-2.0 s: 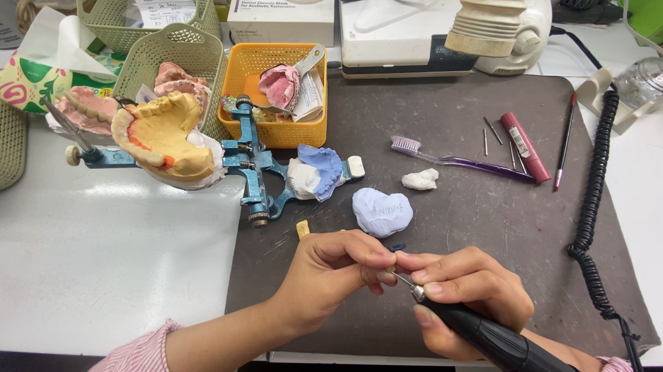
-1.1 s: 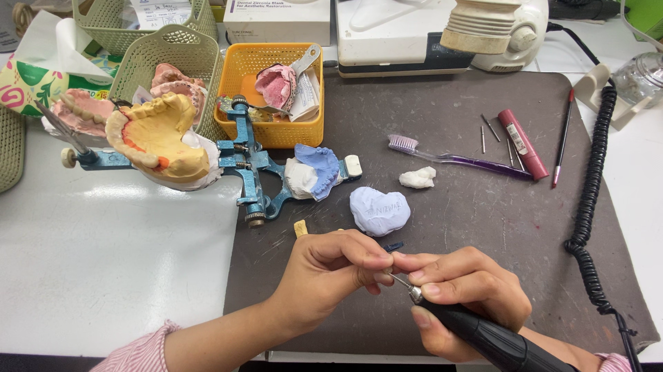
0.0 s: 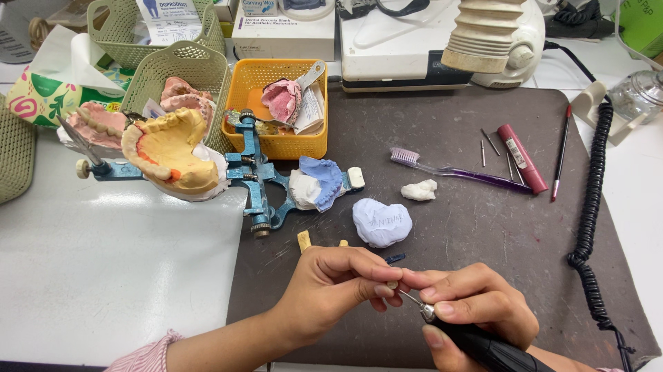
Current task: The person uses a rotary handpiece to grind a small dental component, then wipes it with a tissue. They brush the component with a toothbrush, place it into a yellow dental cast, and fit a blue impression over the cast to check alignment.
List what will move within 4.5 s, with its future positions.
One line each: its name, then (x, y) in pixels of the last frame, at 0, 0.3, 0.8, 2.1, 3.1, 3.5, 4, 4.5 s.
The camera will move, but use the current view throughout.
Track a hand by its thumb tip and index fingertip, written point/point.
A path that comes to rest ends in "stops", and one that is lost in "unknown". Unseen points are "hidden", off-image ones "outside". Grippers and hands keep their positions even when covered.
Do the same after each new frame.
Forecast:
black rotary handpiece: (497, 351) (496, 351) (461, 328) hidden (508, 340) (479, 337) stops
small tooth-coloured dental crown: (393, 284) (391, 284) (398, 264) (402, 246) (406, 283) (399, 274) (399, 269) (404, 272)
left hand: (381, 286)/(393, 279) (381, 285)/(387, 279) (383, 265)/(394, 261) (394, 257)/(400, 248) (395, 290)/(402, 278) (391, 279)/(400, 270) (393, 277)/(394, 267) (397, 280)/(404, 266)
right hand: (428, 321)/(442, 305) (427, 323)/(442, 307) (422, 306)/(436, 294) (440, 293)/(448, 278) (443, 313)/(458, 297) (424, 307)/(443, 294) (418, 310)/(441, 295) (424, 308)/(444, 295)

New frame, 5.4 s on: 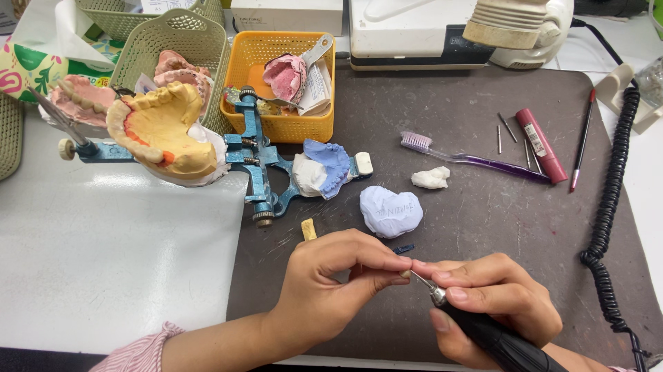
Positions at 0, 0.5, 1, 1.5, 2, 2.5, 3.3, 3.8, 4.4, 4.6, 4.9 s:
black rotary handpiece: (501, 342) (498, 342) (494, 342) (495, 340) (495, 340) (493, 338) (493, 338) (494, 338) (652, 194) (631, 181) (574, 211)
small tooth-coloured dental crown: (406, 273) (405, 274) (403, 271) (402, 268) (402, 269) (402, 267) (401, 266) (401, 266) (388, 256) stops
left hand: (395, 280)/(402, 266) (393, 281)/(401, 265) (392, 277)/(400, 262) (391, 275)/(399, 260) (391, 275)/(399, 262) (391, 274)/(400, 262) (393, 271)/(398, 261) (392, 271)/(398, 260) (379, 264)/(388, 259) (384, 269)/(401, 263) (391, 275)/(401, 259)
right hand: (434, 308)/(453, 290) (432, 308)/(447, 291) (426, 304)/(443, 286) (422, 301)/(441, 285) (422, 300)/(441, 284) (421, 300)/(442, 281) (420, 301)/(440, 283) (421, 298)/(442, 280) (588, 139)/(571, 136) (570, 134)/(556, 131) (503, 158)/(512, 165)

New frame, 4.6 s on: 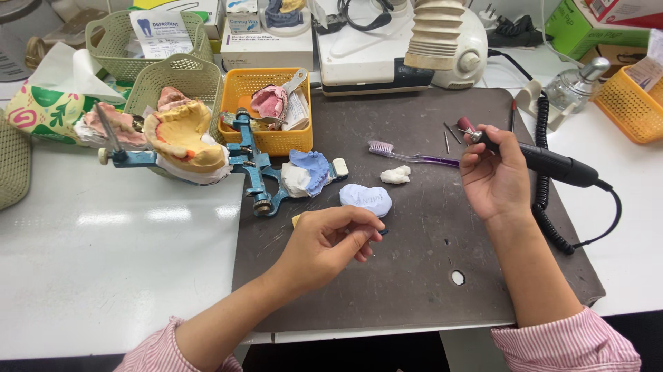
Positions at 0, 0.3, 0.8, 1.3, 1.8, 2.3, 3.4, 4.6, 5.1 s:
black rotary handpiece: (537, 159) (500, 181) (426, 218) (436, 272) (427, 273) (431, 275) (437, 274) (465, 232) (453, 278)
small tooth-coloured dental crown: (369, 223) (368, 221) (367, 219) hidden hidden hidden hidden (369, 226) (379, 238)
crumpled white tissue wad: (396, 176) (396, 176) (396, 180) (380, 205) (373, 210) (377, 210) (375, 213) (414, 177) (416, 191)
left hand: (367, 234)/(380, 228) (373, 235)/(380, 224) (360, 223)/(371, 211) (361, 213)/(371, 198) (361, 218)/(370, 190) (368, 220)/(374, 198) (361, 223)/(367, 193) (365, 234)/(365, 223) (377, 244)/(357, 230)
right hand: (492, 130)/(484, 129) (448, 148)/(455, 153) (402, 187)/(418, 187) (388, 220)/(420, 228) (381, 224)/(410, 228) (387, 223)/(418, 229) (388, 223)/(419, 231) (433, 178)/(457, 193) (384, 253)/(428, 253)

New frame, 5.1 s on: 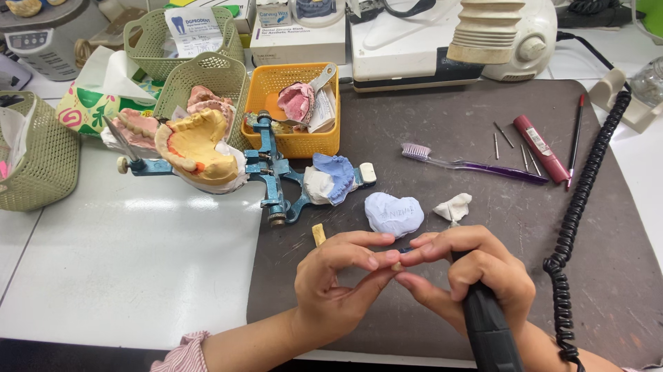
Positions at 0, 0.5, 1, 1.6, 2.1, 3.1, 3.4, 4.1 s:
black rotary handpiece: (485, 322) (486, 317) (485, 319) (484, 317) (478, 313) (470, 316) (504, 310) (503, 295)
small tooth-coloured dental crown: (397, 266) (402, 263) (401, 261) (400, 257) (400, 252) (397, 254) (394, 257) (397, 265)
left hand: (395, 271)/(369, 258) (392, 269)/(383, 267) (396, 266)/(380, 255) (394, 268)/(375, 245) (389, 260)/(373, 229) (391, 262)/(399, 246) (386, 262)/(398, 249) (388, 269)/(398, 253)
right hand: (403, 282)/(455, 289) (409, 274)/(458, 286) (409, 273)/(457, 288) (409, 271)/(456, 285) (406, 266)/(451, 279) (406, 269)/(451, 286) (446, 280)/(469, 284) (443, 287)/(453, 263)

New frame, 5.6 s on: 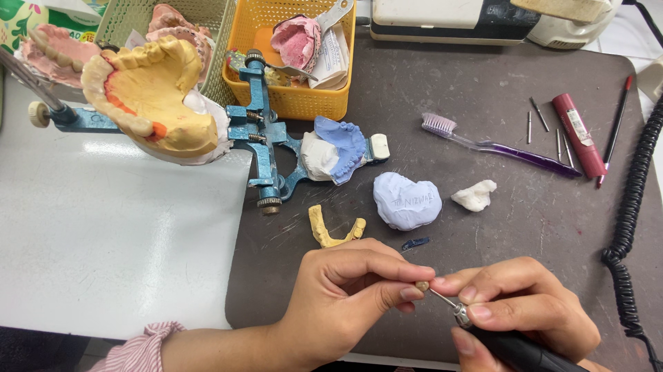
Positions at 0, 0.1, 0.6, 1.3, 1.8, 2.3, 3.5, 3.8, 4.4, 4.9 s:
black rotary handpiece: (528, 353) (537, 351) (550, 336) (548, 334) stops
small tooth-coloured dental crown: (422, 285) (421, 282) (420, 277) (419, 275) stops
right hand: (451, 316)/(479, 305) (457, 314)/(480, 300) (462, 309)/(474, 293) (460, 310)/(470, 289) (459, 308)/(467, 286) stops

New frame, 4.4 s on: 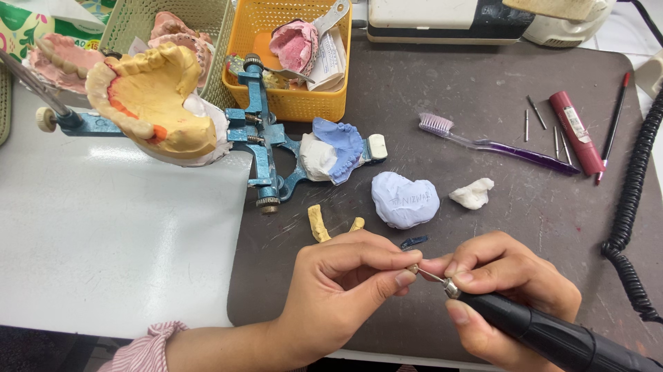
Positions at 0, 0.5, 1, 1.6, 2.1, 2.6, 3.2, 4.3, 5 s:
black rotary handpiece: (541, 330) (540, 330) (542, 332) (535, 334) (535, 334) (535, 335) (534, 336) (526, 343) (520, 347)

